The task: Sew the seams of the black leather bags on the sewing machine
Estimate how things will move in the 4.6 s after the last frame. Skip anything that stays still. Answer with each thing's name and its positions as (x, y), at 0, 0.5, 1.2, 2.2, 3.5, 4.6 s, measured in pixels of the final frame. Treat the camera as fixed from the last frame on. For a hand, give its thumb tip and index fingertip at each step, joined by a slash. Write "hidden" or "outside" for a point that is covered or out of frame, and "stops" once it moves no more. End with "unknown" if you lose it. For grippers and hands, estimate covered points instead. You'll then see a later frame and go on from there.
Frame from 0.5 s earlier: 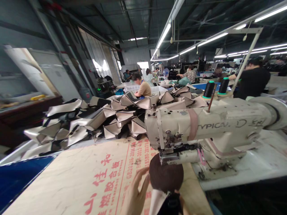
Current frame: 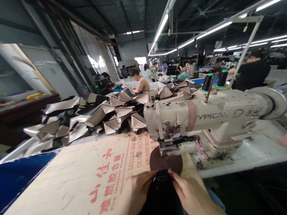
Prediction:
black leather bag with beige lining: (161, 196) (162, 185) (164, 179) (164, 193) (169, 184) (172, 195)
left hand: (154, 174)/(159, 176) (155, 178)/(161, 171) (159, 163)/(156, 171) (157, 189)/(162, 177) (156, 168)/(160, 164) (151, 173)/(155, 168)

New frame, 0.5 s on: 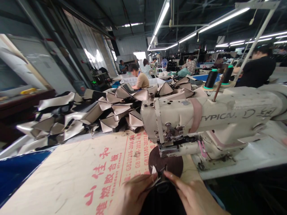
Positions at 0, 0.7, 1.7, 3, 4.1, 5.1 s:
black leather bag with beige lining: (162, 197) (165, 190) (166, 208) (171, 195) (174, 207) (174, 199)
left hand: (155, 189)/(161, 180) (159, 171)/(156, 180) (157, 202)/(162, 187) (156, 175)/(160, 171) (150, 181)/(155, 174) (157, 174)/(161, 171)

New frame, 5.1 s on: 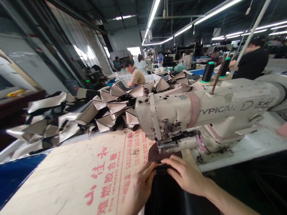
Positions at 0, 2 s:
black leather bag with beige lining: (173, 194) (143, 171)
left hand: (155, 171)/(160, 167) (152, 140)/(151, 138)
right hand: (170, 171)/(162, 164) (158, 148)/(156, 153)

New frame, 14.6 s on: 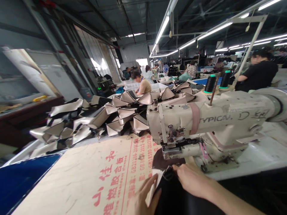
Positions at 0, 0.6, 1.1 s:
left hand: (159, 189)/(159, 175) (161, 186)/(166, 179) (154, 167)/(154, 172)
right hand: (180, 173)/(175, 174) (174, 180)/(166, 176) (173, 178)/(168, 173)

